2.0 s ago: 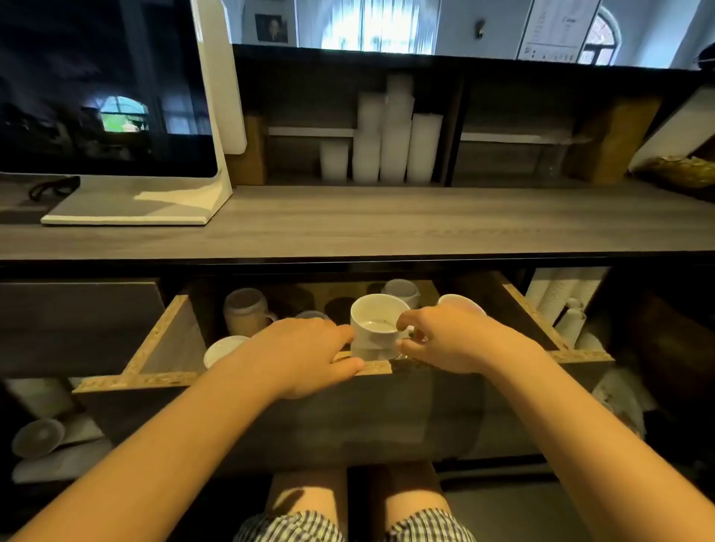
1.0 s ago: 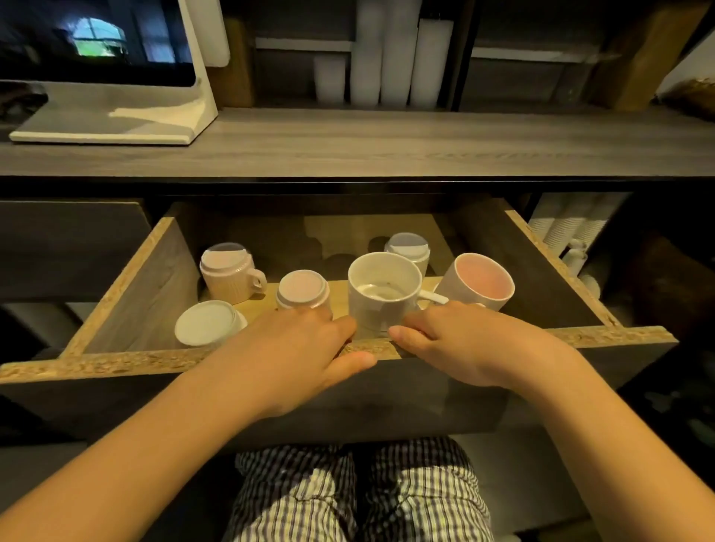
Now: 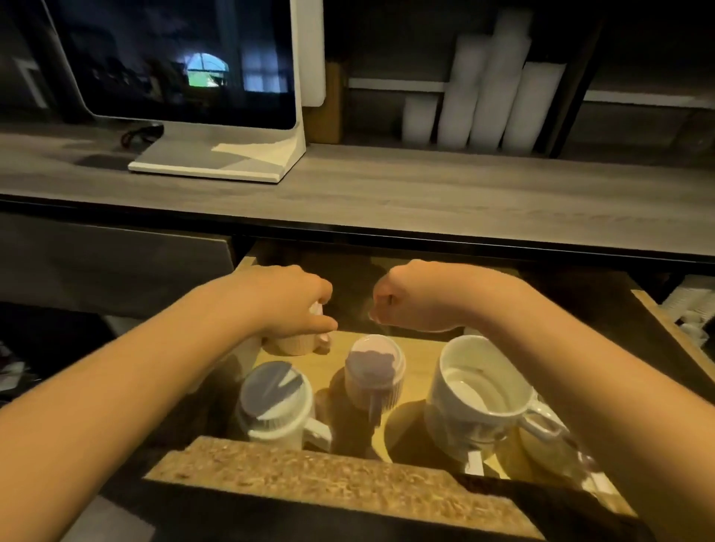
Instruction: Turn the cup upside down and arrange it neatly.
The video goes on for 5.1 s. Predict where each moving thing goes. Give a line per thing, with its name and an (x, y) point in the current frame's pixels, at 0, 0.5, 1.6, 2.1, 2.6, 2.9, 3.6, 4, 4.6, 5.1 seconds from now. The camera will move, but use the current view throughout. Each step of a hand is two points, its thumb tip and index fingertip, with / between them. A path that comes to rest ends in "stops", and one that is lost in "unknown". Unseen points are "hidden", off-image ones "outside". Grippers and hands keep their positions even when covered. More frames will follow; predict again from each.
small pink ribbed mug: (295, 339) (301, 321) (304, 325) (314, 297) (308, 290) (298, 316) (310, 313) (310, 299) (293, 288) (293, 288)
left hand: (341, 320)/(333, 298) (297, 333)/(294, 292) (288, 320)/(296, 308) (323, 333)/(323, 288) (317, 304)/(297, 262) (319, 314)/(301, 277) (328, 320)/(314, 287) (321, 303)/(308, 278) (347, 332)/(346, 284) (345, 354)/(351, 309)
right hand: (363, 310)/(372, 309) (320, 302)/(327, 292) (304, 335)/(308, 299) (321, 306)/(323, 277) (314, 281)/(326, 282) (301, 298)/(314, 298) (327, 301)/(326, 303) (329, 289)/(330, 293) (351, 351)/(362, 335) (357, 370)/(364, 336)

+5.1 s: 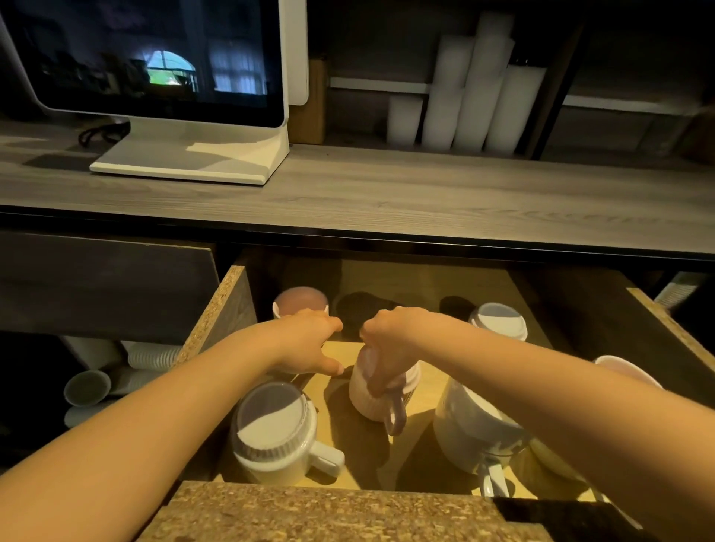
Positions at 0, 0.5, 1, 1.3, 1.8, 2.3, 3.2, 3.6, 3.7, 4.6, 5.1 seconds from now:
small pink ribbed mug: (301, 305) (301, 305) (301, 305) (301, 305) (310, 321) (311, 320) (310, 306) stops
small pink ribbed mug: (383, 384) (386, 329) (367, 314) (369, 319) (382, 311) (379, 320) (404, 328) stops
small white ribbed mug: (497, 324) (497, 324) (497, 324) (497, 324) (497, 324) (497, 324) (514, 321) (508, 323) (506, 325) (550, 282) (531, 299)
left hand: (349, 368)/(350, 318) (381, 372)/(379, 314) (377, 335)/(360, 268) (387, 337)/(367, 268) (321, 322)/(324, 277) (313, 329)/(313, 299) (451, 315)/(459, 281) (466, 328)/(469, 299) (467, 332)/(468, 304) (515, 307)/(502, 271) (512, 314)/(495, 261)
right hand: (363, 385)/(365, 347) (396, 336)/(376, 286) (379, 291)/(379, 301) (382, 299)/(383, 315) (403, 297)/(400, 303) (400, 308)/(399, 314) (502, 313)/(499, 309) (478, 332)/(478, 308) (478, 340)/(478, 311) (542, 302)/(525, 259) (522, 292)/(503, 288)

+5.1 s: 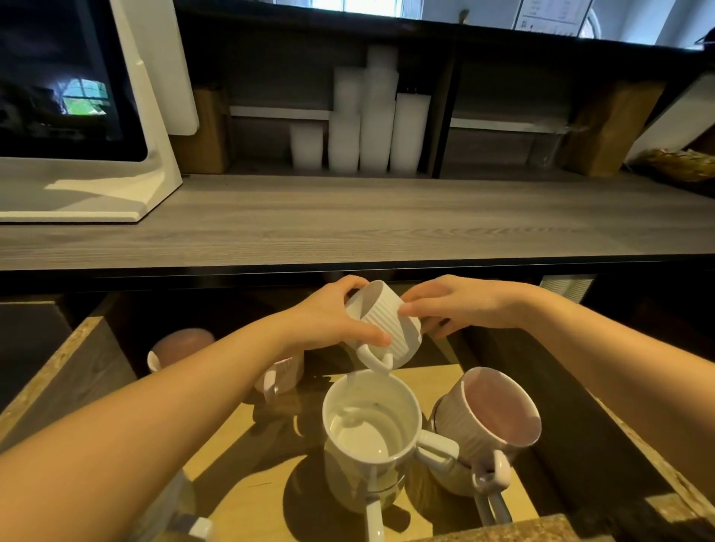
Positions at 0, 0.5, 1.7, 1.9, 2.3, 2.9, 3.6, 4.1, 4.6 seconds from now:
small white ribbed mug: (383, 324) (372, 301) (358, 331) (360, 336) (362, 339) (387, 349) (452, 374) (452, 374) (378, 346)
small pink ribbed mug: (488, 417) (488, 417) (488, 417) (488, 417) (488, 417) (488, 417) (482, 415) (478, 345) (435, 340)
left hand: (391, 335)/(378, 282) (388, 317)/(364, 243) (362, 345)/(348, 327) (362, 350)/(348, 333) (364, 348)/(349, 331) (455, 378)/(448, 334) (480, 429)/(474, 378) (476, 357)/(468, 315) (399, 350)/(394, 303)
right hand: (396, 313)/(387, 308) (380, 275)/(378, 293) (382, 323)/(380, 326) (384, 329)/(382, 330) (383, 330)/(384, 328) (476, 352)/(447, 324) (503, 461)/(463, 358) (487, 375)/(454, 295) (448, 359)/(418, 310)

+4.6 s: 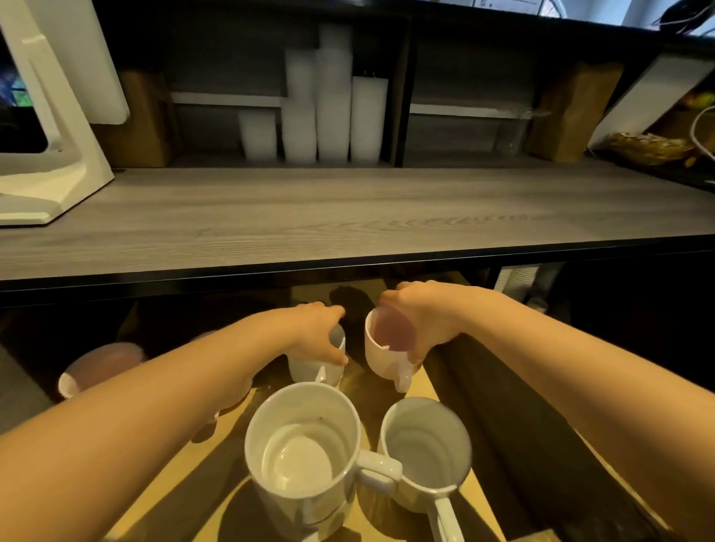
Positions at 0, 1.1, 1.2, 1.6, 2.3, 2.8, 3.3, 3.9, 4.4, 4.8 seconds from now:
large white mug: outside outside outside outside outside (105, 498) (111, 448) (63, 442) (47, 484) (48, 521)
left hand: (352, 354)/(349, 303) (324, 344)/(324, 315) (305, 350)/(307, 323) (122, 447)/(151, 390) outside outside/(84, 431) (33, 535)/(122, 411) (55, 482)/(76, 373) (82, 501)/(91, 393) (17, 509)/(56, 452)
right hand: (405, 361)/(374, 309) (384, 333)/(363, 309) (356, 329)/(342, 314) (180, 413)/(170, 385) outside/(9, 496) (56, 541)/(57, 430) (104, 480)/(93, 390) (100, 399)/(124, 374) (91, 430)/(116, 457) (92, 452)/(100, 462)

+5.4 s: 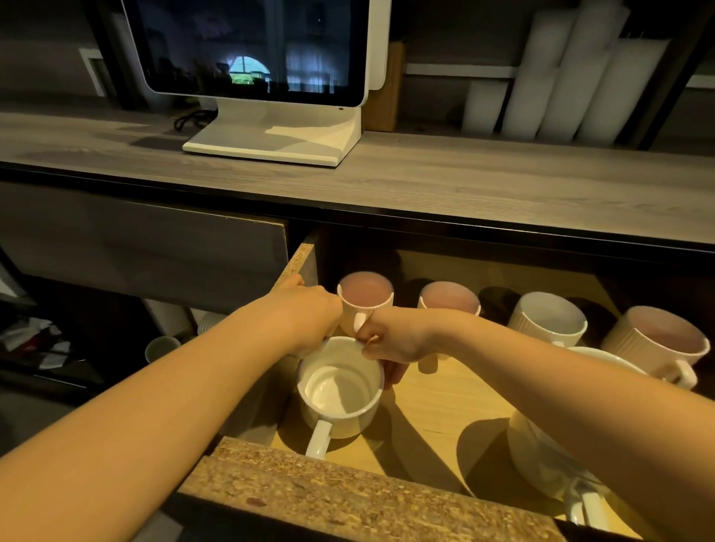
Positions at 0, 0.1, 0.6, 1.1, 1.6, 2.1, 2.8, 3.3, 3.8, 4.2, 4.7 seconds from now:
large white mug: (340, 388) (339, 386) (350, 403) (350, 403) (350, 403) (350, 403) (340, 393) (342, 392) (346, 356) stops
large white mug: (575, 419) (575, 419) (575, 419) (623, 417) (625, 404) (503, 347) (460, 410) (462, 414) (501, 436) stops
large white mug: (553, 475) (553, 475) (553, 475) (553, 475) (553, 475) (553, 475) (553, 475) (553, 475) (553, 475) (571, 451) (578, 439)
large white mug: (676, 484) (676, 484) (676, 484) (676, 484) (676, 484) (676, 484) (676, 484) (676, 484) (676, 484) (681, 471) outside
left hand: (321, 331)/(325, 330) (318, 331)/(322, 331) (370, 335)/(365, 330) (567, 429)/(576, 352) (574, 421)/(571, 362) (457, 365)/(472, 297) (357, 415)/(362, 345) (371, 403)/(363, 341) (558, 402)/(549, 347) (636, 490)/(600, 391) (643, 473)/(611, 389)
right hand: (361, 353)/(351, 351) (360, 352)/(351, 351) (420, 334)/(406, 320) (609, 435)/(543, 339) (611, 444)/(547, 321) (447, 355)/(457, 290) (410, 408)/(440, 368) (411, 386)/(449, 366) (592, 357)/(580, 332) (683, 475)/(644, 396) (702, 488)/(671, 418)

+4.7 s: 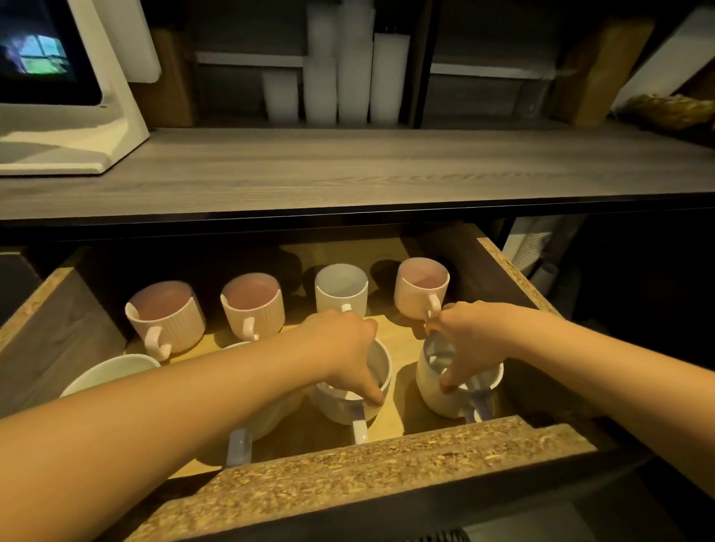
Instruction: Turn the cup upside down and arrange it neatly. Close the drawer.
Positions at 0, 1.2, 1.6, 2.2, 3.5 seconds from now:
wooden drawer with gray front: (290, 386) (290, 386) (312, 374) (307, 326) (310, 297)
large white mug: (351, 382) (332, 416) (332, 416) (332, 416) hidden
large white mug: (458, 374) (490, 395) (490, 395) (490, 395) hidden
left hand: (388, 392)/(377, 333) (289, 442)/(294, 384) (225, 493)/(203, 472) (236, 352)/(215, 364) (261, 255)/(245, 208)
right hand: (430, 387)/(424, 341) (308, 420)/(306, 386) (296, 483)/(337, 458) (299, 348)/(335, 349) (295, 254)/(303, 207)

